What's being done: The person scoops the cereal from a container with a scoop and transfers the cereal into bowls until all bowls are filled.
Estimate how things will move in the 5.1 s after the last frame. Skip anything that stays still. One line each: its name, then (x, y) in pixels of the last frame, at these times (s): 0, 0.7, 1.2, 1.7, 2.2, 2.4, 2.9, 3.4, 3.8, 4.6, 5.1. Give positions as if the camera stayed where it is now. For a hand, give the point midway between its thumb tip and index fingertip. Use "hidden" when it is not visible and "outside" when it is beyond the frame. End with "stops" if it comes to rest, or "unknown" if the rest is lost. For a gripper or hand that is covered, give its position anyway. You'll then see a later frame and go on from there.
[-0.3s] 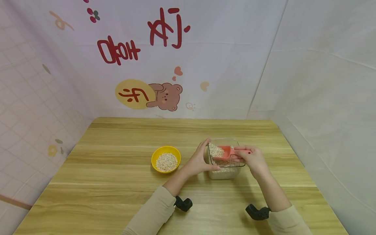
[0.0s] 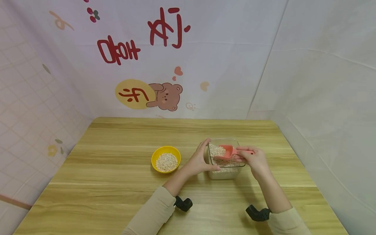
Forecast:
pink plastic scoop: (228, 152) (230, 150) (230, 148) (222, 147) (209, 147) (204, 147) (193, 148) (185, 149) (182, 149) stops
left hand: (216, 153) (215, 153) (212, 152) (200, 150) (183, 151) (176, 151) (165, 154) (162, 158) stops
right hand: (238, 150) (241, 149) (240, 147) (233, 146) (220, 146) (215, 145) (203, 145) (194, 146) (189, 146) (186, 148) (185, 149)

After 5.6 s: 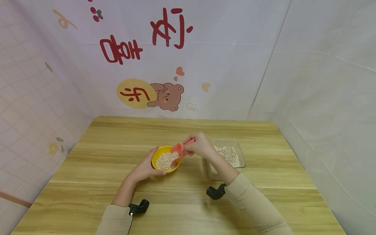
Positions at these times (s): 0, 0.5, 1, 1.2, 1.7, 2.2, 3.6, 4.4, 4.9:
pink plastic scoop: (180, 150) (180, 148) (184, 149) (186, 149) (196, 147) (209, 145) (234, 151) (231, 153) (226, 154)
left hand: (162, 160) (162, 160) (162, 158) (162, 157) (167, 155) (180, 155) unknown
right hand: (184, 148) (184, 145) (190, 145) (194, 146) (206, 145) (220, 145) (244, 150) (239, 152) (233, 151)

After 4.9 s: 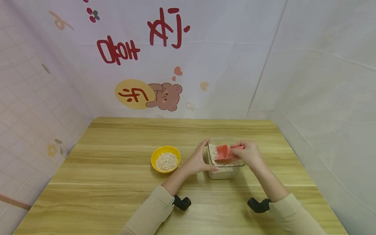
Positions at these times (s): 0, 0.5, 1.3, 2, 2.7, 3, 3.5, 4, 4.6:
pink plastic scoop: (225, 153) (222, 151) (223, 150) (226, 150) (228, 148) (229, 145) (227, 145) (219, 145) (207, 145)
left hand: (216, 153) (216, 153) (215, 153) (216, 153) (215, 152) (213, 151) (207, 151) (195, 151) (179, 152)
right hand: (232, 150) (229, 148) (231, 147) (236, 148) (238, 147) (239, 145) (237, 145) (229, 144) (217, 145)

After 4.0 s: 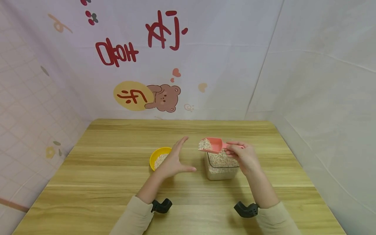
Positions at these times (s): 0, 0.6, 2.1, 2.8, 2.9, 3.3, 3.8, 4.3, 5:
pink plastic scoop: (217, 146) (205, 146) (184, 149) (179, 150) (178, 150) (176, 151) (176, 150) (177, 150) (184, 149)
left hand: (193, 152) (177, 153) (159, 161) (159, 161) unknown
right hand: (227, 145) (215, 146) (193, 147) (186, 148) (185, 148) (182, 147) (181, 147) (184, 147) (193, 147)

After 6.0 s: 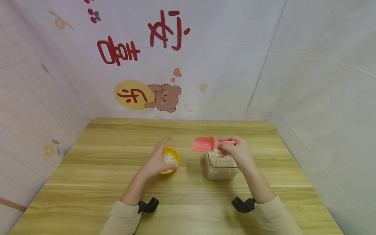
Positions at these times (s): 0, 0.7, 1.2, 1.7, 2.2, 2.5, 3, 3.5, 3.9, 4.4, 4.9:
pink plastic scoop: (209, 144) (224, 147) (231, 150) (237, 148) (237, 150) (237, 150) (232, 153) (228, 155) (226, 155) (225, 155) (222, 154)
left hand: (175, 151) (196, 155) (207, 157) (213, 154) unknown
right hand: (219, 144) (234, 146) (241, 148) (246, 147) (245, 148) (243, 147) (238, 150) (231, 153) (229, 154) stops

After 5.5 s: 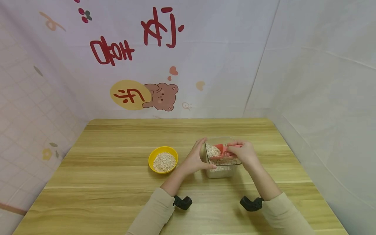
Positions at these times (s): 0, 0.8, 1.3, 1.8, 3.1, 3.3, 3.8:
pink plastic scoop: (221, 151) (224, 149) (227, 147) (227, 145) (207, 144) (202, 145) (192, 146)
right hand: (227, 148) (234, 148) (237, 145) (238, 144) (218, 143) (212, 144) (202, 144)

